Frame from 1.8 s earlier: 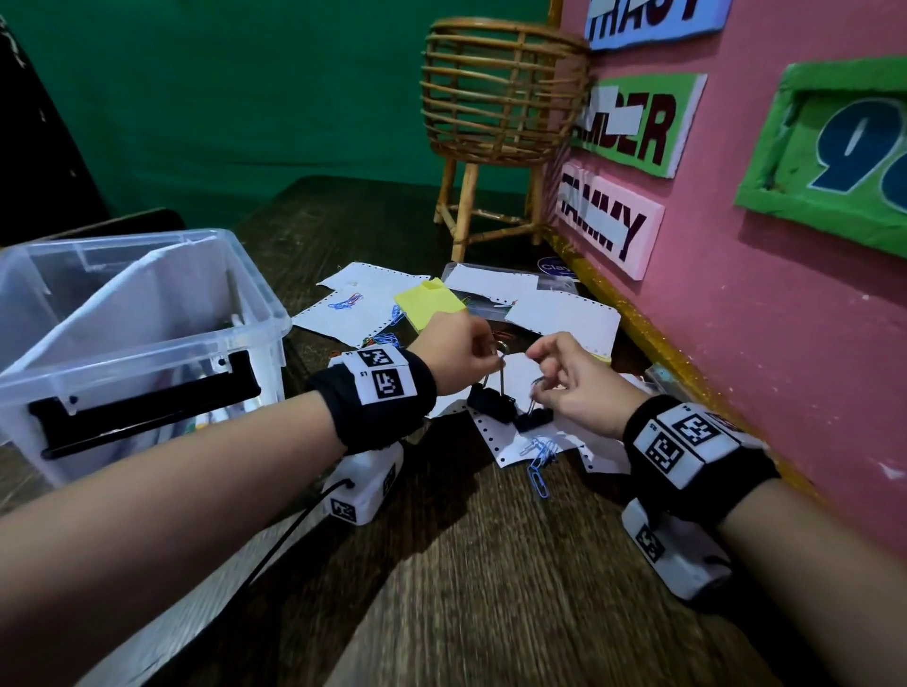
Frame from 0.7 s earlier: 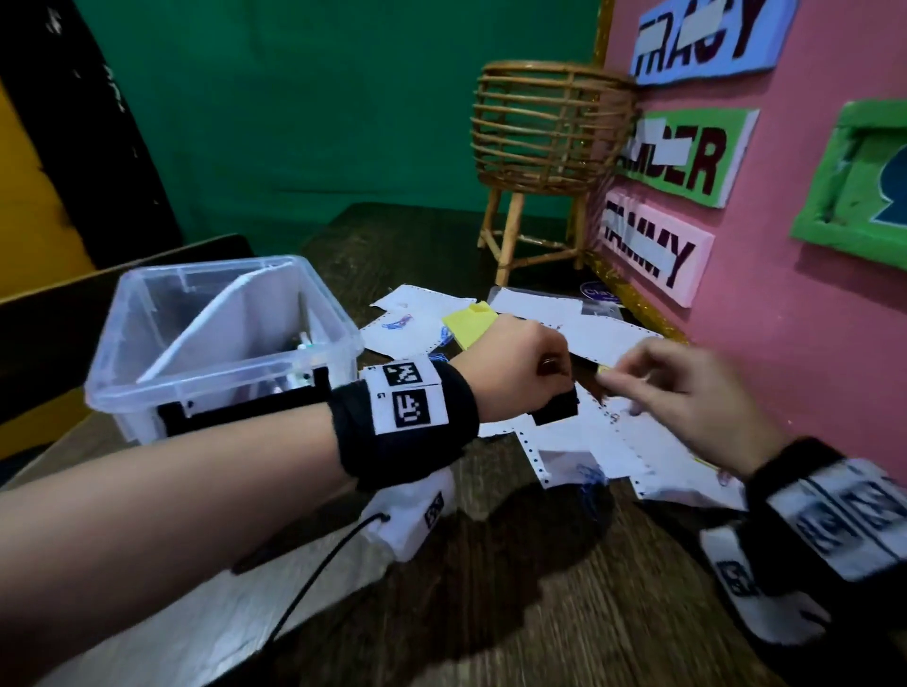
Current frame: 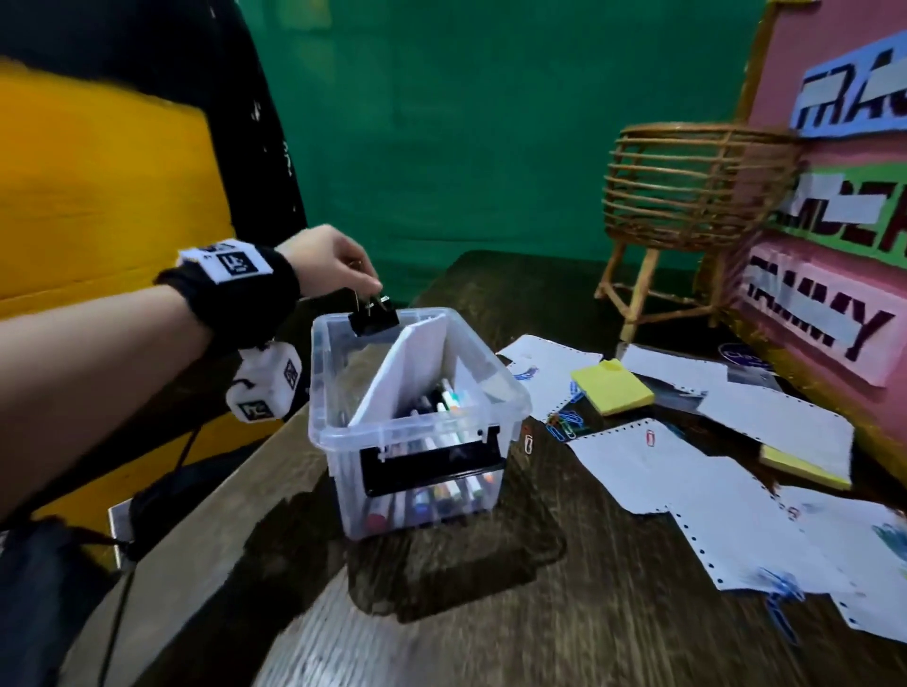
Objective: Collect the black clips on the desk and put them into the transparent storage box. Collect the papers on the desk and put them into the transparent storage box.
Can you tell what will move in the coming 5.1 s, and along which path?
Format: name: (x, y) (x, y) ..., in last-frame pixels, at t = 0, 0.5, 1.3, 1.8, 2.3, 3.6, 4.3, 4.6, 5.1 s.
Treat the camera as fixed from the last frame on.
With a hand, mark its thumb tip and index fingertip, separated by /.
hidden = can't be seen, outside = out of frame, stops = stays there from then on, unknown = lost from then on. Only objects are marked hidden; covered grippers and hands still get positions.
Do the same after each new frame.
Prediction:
white perforated paper sheet: (744, 527) (744, 527) (744, 527) (744, 527) (743, 526) (834, 455) (819, 438) (896, 412) (902, 405)
white perforated paper sheet: (857, 552) (857, 552) (857, 552) (857, 552) (862, 531) outside (854, 464) (876, 486) (873, 485)
white perforated paper sheet: (635, 462) (635, 462) (635, 462) (635, 462) (635, 462) (635, 462) (635, 462) (676, 453) (727, 476)

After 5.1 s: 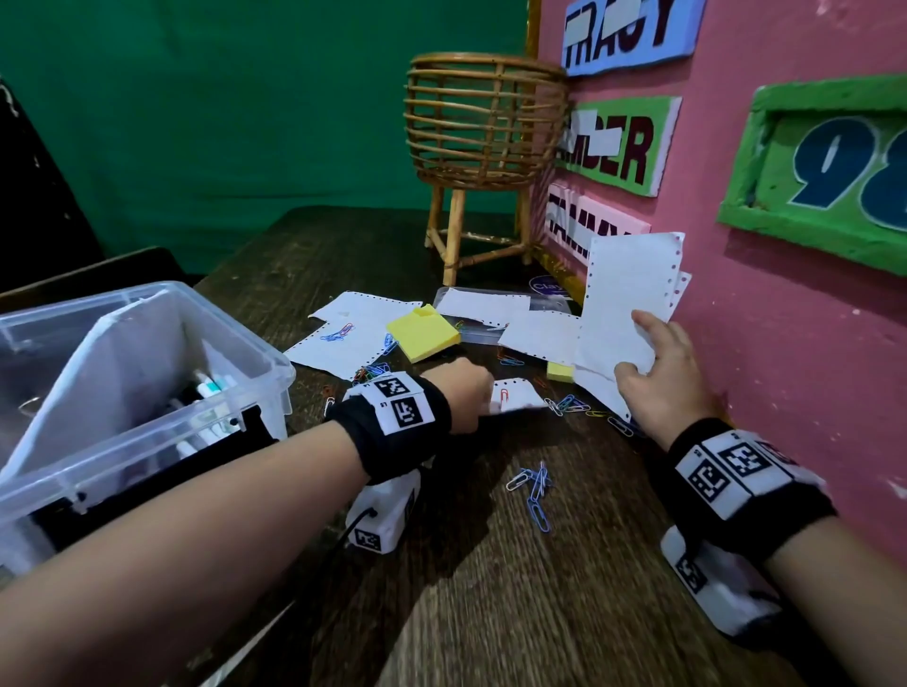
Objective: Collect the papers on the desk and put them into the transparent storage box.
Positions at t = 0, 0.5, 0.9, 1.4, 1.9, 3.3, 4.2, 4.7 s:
white perforated paper sheet: (624, 309) (644, 309) hidden hidden hidden hidden hidden hidden
white perforated paper sheet: (510, 397) (557, 298) (637, 321) (654, 315) (683, 309) hidden hidden hidden
white perforated paper sheet: (541, 336) (541, 336) (541, 336) (560, 348) (555, 376) (539, 399) (575, 373) (622, 339)
white perforated paper sheet: (337, 348) (337, 348) (337, 348) (337, 348) (337, 348) (337, 345) (393, 381) (429, 406)
left hand: (477, 412)/(478, 395) (531, 300)/(527, 289) (541, 341)/(532, 313) (550, 384)/(526, 367) (510, 392)/(499, 380) (411, 384)/(387, 374) (419, 384)/(406, 379) (450, 425)/(417, 405)
right hand: (631, 362)/(635, 310) (639, 314)/(643, 305) (664, 346)/(703, 260) (675, 359)/(664, 305) (672, 350)/(690, 301) (628, 352)/(614, 289) (634, 375)/(595, 347) (646, 360)/(642, 321)

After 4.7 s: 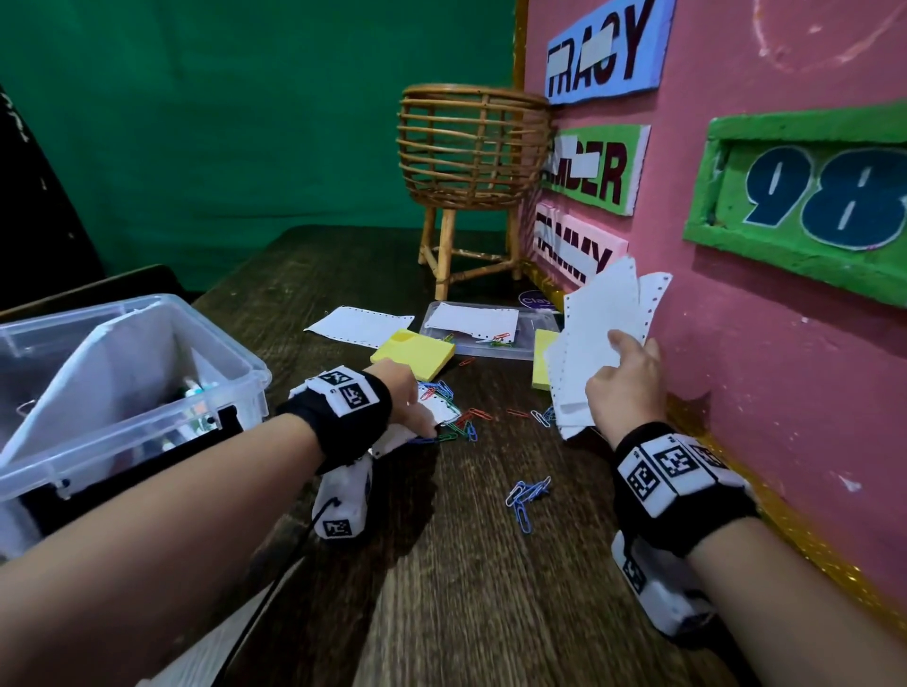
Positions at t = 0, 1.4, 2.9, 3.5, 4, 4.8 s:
white perforated paper sheet: (418, 414) (585, 330) (603, 358) (590, 340) (586, 341) hidden
white perforated paper sheet: (473, 322) (473, 322) (473, 322) (486, 312) (488, 325) (556, 285)
left hand: (437, 431)/(407, 413) (446, 345)/(457, 316) (475, 351)/(476, 343) (474, 327)/(466, 321) (465, 354)/(450, 343) (506, 282)/(518, 285)
right hand: (619, 366)/(616, 331) (616, 382)/(602, 316) (631, 363)/(610, 334) (612, 361)/(601, 307) (604, 360)/(603, 306) (606, 309)/(617, 292)

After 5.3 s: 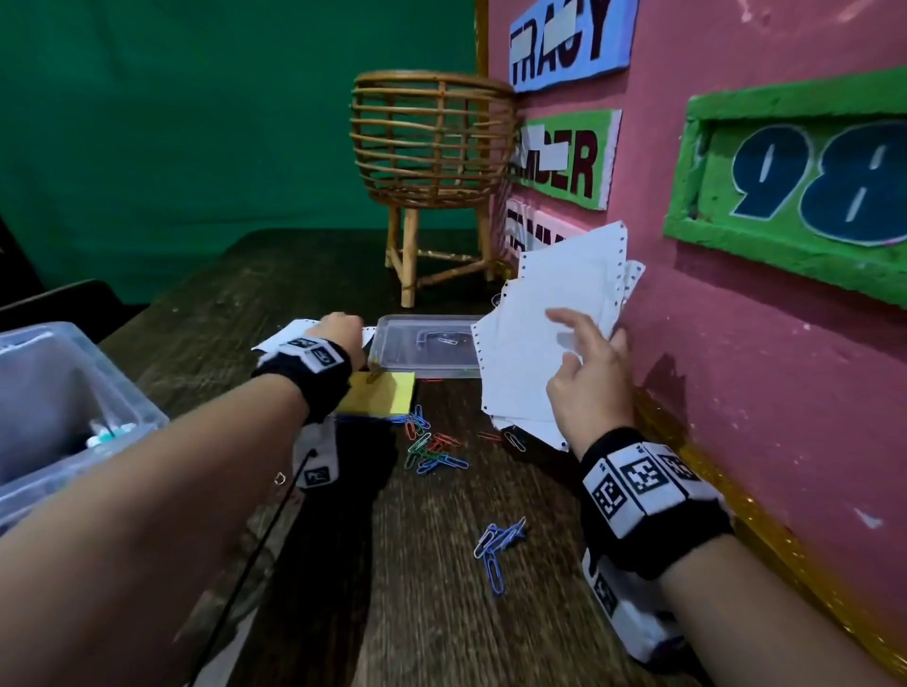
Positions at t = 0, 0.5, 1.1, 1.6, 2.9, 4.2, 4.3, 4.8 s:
white perforated paper sheet: (295, 336) (330, 339) (351, 343) (357, 342) (459, 342) (404, 490) (397, 506) (375, 463)
left hand: (354, 351)/(350, 349) (357, 369)/(317, 375) (342, 368)/(333, 365) (358, 363)/(336, 360) (410, 226)/(400, 231) (376, 341)/(398, 382) (365, 341)/(376, 385) (359, 386)/(373, 372)
right hand: (582, 360)/(549, 305) (581, 360)/(544, 324) (574, 360)/(541, 330) (568, 351)/(543, 324) (568, 363)/(573, 322) (408, 488)/(426, 421) (417, 494)/(437, 424) (436, 496)/(439, 434)

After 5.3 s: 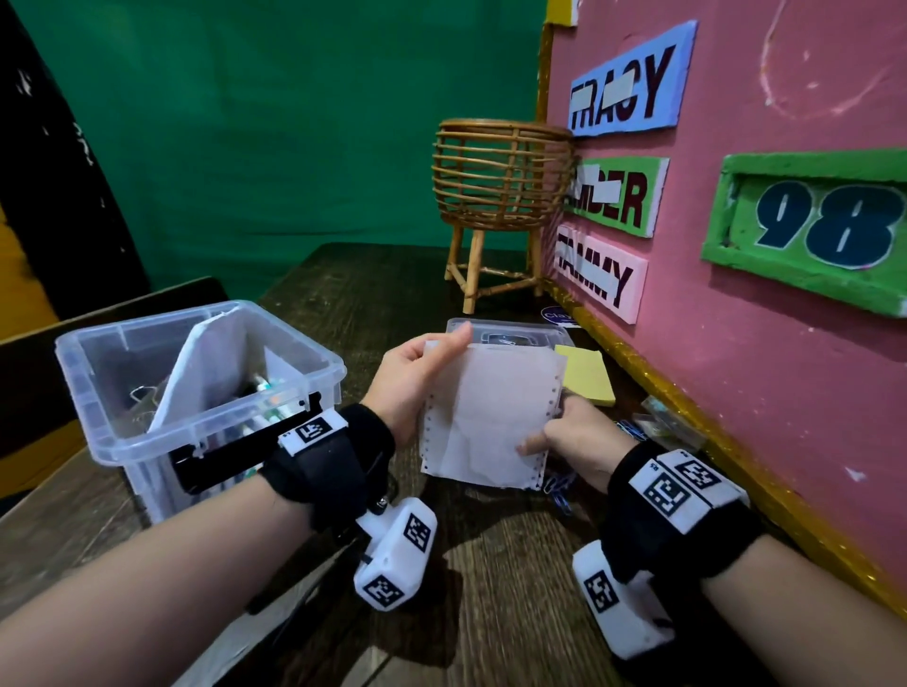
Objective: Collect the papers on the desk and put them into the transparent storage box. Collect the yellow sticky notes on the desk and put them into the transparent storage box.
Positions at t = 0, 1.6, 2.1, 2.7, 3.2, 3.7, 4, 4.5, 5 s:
white perforated paper sheet: (490, 414) hidden hidden hidden (115, 389) stops
yellow sticky note pad: (444, 373) (444, 373) (444, 373) (444, 373) (444, 373) (444, 373) (466, 376) (479, 381) (511, 392)

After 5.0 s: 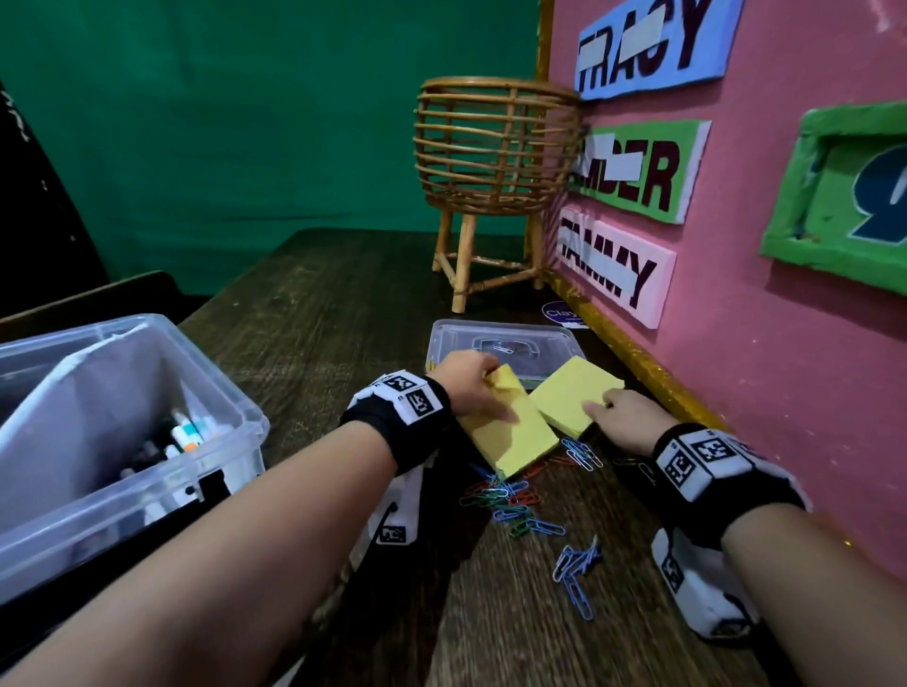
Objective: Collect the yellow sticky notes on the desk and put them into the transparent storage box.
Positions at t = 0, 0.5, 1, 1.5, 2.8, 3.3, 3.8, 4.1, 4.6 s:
yellow sticky note pad: (507, 422) (561, 397) (575, 389) (542, 281) (407, 359) (313, 447) hidden hidden hidden
yellow sticky note pad with curled sheet: (575, 394) (607, 371) (633, 364) (589, 317) (461, 368) (447, 390) hidden hidden hidden
left hand: (519, 417)/(497, 383) (562, 364)/(534, 349) (562, 419)/(536, 373) (521, 335)/(522, 332) (411, 496)/(381, 273) (394, 434)/(411, 255) unknown
right hand: (580, 398)/(600, 407) (629, 391)/(648, 373) (652, 388)/(673, 368) (616, 341)/(610, 337) (409, 440)/(441, 349) (414, 482)/(428, 363) unknown

